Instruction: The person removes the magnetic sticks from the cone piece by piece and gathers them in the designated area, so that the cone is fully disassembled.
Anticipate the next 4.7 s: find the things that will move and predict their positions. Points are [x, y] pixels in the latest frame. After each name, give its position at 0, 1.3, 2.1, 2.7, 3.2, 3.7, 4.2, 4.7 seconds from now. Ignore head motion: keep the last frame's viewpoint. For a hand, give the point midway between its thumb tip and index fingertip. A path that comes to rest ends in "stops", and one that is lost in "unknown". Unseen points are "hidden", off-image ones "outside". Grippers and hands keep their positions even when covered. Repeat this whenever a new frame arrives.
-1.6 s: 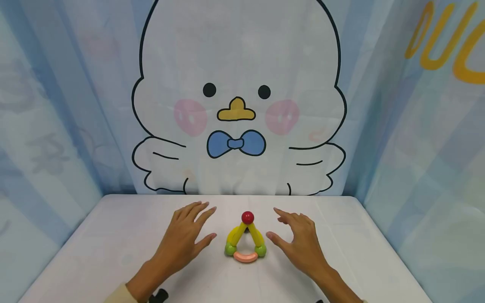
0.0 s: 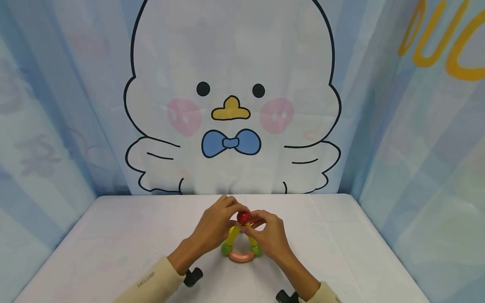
red magnetic ball: [243, 217] [235, 214] [204, 218] [182, 224] stops
left hand: [243, 217] [237, 214] [206, 219] [183, 225] [182, 227] [196, 222] [235, 225] [239, 223]

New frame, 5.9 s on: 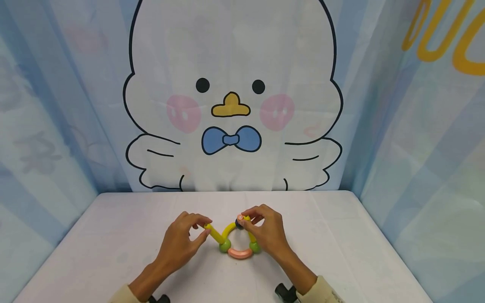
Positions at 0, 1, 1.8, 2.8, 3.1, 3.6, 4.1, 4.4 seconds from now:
straight yellow magnetic stick: [214, 234] [205, 249] [202, 251] stops
straight yellow magnetic stick: [251, 232] [252, 233] [251, 233] [253, 233] [253, 234] [254, 233] [258, 231] [263, 231]
straight pink magnetic stick: [240, 219] [240, 219] [240, 220] [237, 228] [240, 235] [242, 237] stops
left hand: [213, 226] [196, 252] [231, 222] [241, 227] [240, 240] [244, 248] stops
right hand: [242, 217] [242, 218] [241, 218] [244, 218] [245, 218] [245, 218] [254, 219] [263, 221]

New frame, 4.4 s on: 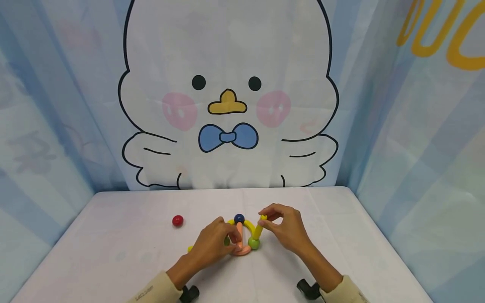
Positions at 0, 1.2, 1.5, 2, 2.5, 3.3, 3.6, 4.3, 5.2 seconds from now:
straight yellow magnetic stick: [194, 249] [194, 249] [194, 249] [194, 249] [208, 246] [207, 249] [194, 246] [164, 237] [162, 238]
straight yellow magnetic stick: [260, 227] [273, 242] [272, 241] [278, 239] stops
left hand: [242, 245] [242, 244] [237, 241] [216, 243] [215, 248] [213, 252] [201, 249] [172, 238] [174, 237]
right hand: [260, 218] [282, 242] [279, 241] [258, 235] [235, 237] [226, 242] stops

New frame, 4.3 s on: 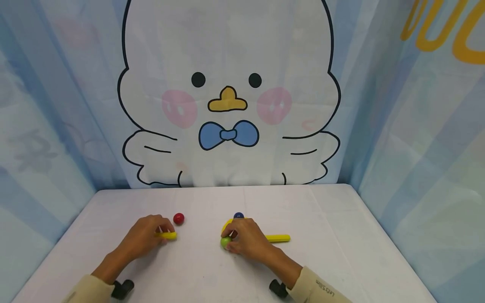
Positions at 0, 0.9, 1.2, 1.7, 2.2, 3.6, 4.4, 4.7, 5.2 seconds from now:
straight pink magnetic stick: [241, 236] [241, 236] [241, 236] [241, 236] [241, 236] [232, 227] [227, 226] [225, 223] [221, 227]
left hand: [173, 236] [175, 235] [185, 234] [210, 236] [232, 239] [228, 231] [229, 227] [224, 225] [220, 230]
right hand: [226, 241] [226, 242] [227, 239] [234, 222] [241, 211] stops

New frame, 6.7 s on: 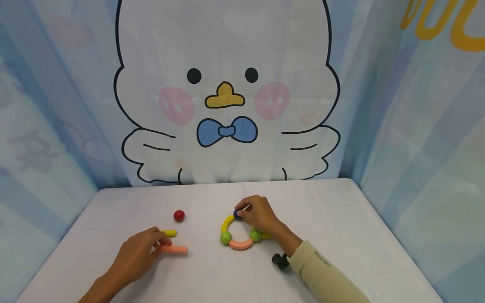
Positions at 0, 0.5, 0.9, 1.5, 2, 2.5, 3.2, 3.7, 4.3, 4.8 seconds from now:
straight yellow magnetic stick: [269, 236] [269, 236] [269, 236] [269, 236] [269, 236] [269, 236] [272, 236] [270, 241] [285, 240] [298, 234]
left hand: [169, 250] [163, 254] [166, 252] [200, 245] [233, 243] [253, 238] [259, 236] stops
right hand: [238, 211] [238, 210] [238, 211] [238, 211] [242, 208] [258, 219] [267, 236] [266, 241] [281, 240] [293, 233]

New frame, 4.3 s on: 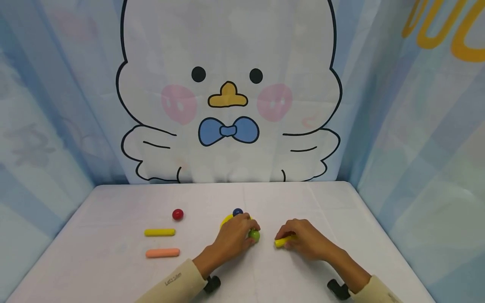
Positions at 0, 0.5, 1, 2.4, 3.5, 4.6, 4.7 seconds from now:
straight yellow magnetic stick: [286, 241] [298, 235] [303, 226] [303, 221] stops
left hand: [258, 235] [258, 235] [259, 235] [259, 234] [233, 237] stops
right hand: [281, 240] [293, 234] [298, 225] [288, 215] [247, 236] [238, 244] [239, 245]

